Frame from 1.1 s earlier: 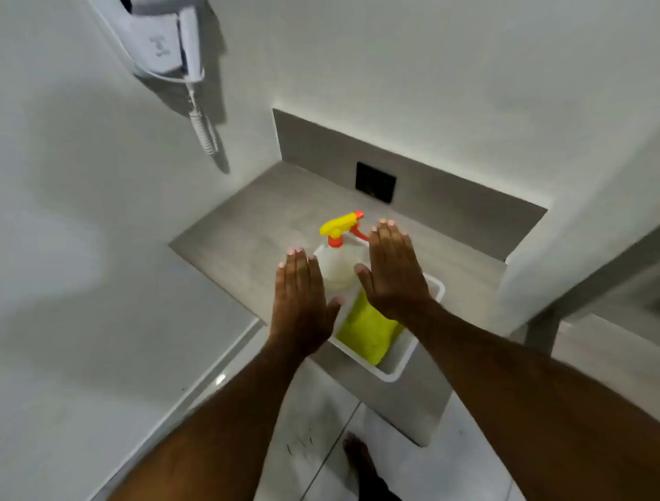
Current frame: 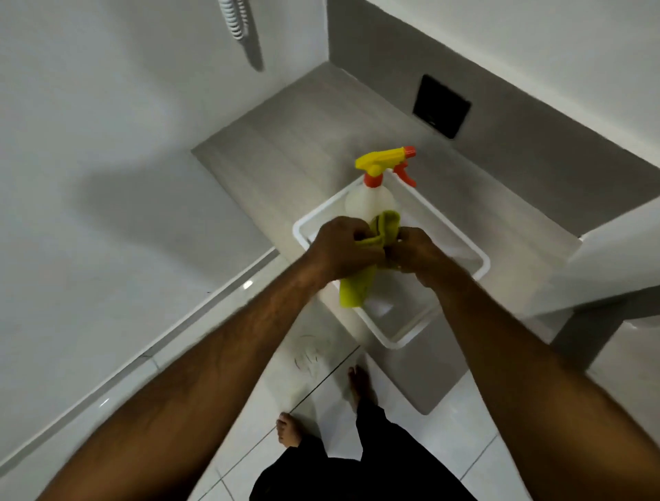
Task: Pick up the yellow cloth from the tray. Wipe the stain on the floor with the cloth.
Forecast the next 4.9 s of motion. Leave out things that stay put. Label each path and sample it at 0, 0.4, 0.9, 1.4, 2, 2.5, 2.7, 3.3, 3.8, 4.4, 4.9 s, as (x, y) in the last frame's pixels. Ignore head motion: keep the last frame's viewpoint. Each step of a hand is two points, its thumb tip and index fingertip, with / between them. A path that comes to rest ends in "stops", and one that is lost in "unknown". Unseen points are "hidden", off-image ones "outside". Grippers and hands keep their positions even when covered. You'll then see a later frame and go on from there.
yellow cloth: (368, 258) (188, 283) (245, 354) (308, 367) (311, 359) (302, 369) (313, 345) (296, 349) (297, 346) (288, 369) (287, 369)
left hand: (382, 251)/(370, 251) (159, 285)/(170, 273) (222, 374)/(220, 374) (291, 385)/(294, 384) (281, 402)/(253, 375) (281, 407)/(253, 375) stops
right hand: (372, 247)/(374, 245) (223, 266)/(219, 253) (262, 341)/(261, 330) (317, 357)/(318, 355) (307, 354)/(319, 343) (297, 382)/(287, 371) (305, 348)/(308, 334) (289, 354)/(286, 340) (287, 350)/(290, 335) (285, 380)/(274, 374) (283, 381)/(274, 373)

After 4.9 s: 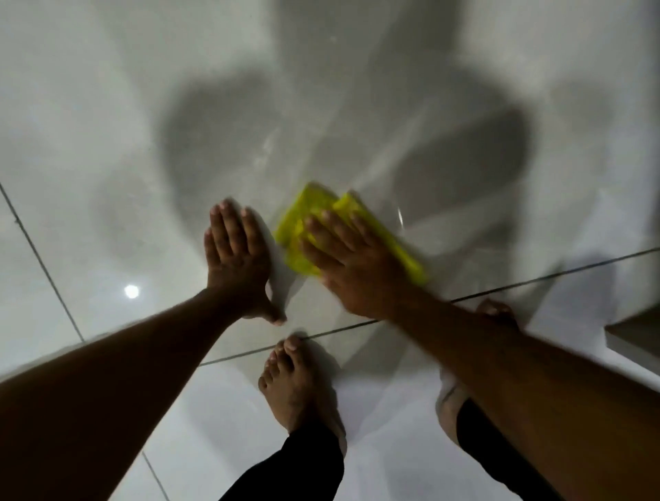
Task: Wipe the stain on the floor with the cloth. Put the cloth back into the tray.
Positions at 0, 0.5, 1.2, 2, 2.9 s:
yellow cloth: (345, 240) (339, 238) (370, 262) hidden hidden
left hand: (293, 328)/(240, 208) (294, 328)/(238, 208) (293, 313)/(234, 215) unknown
right hand: (324, 264)/(305, 231) (318, 264)/(292, 240) (389, 271)/(406, 228) unknown

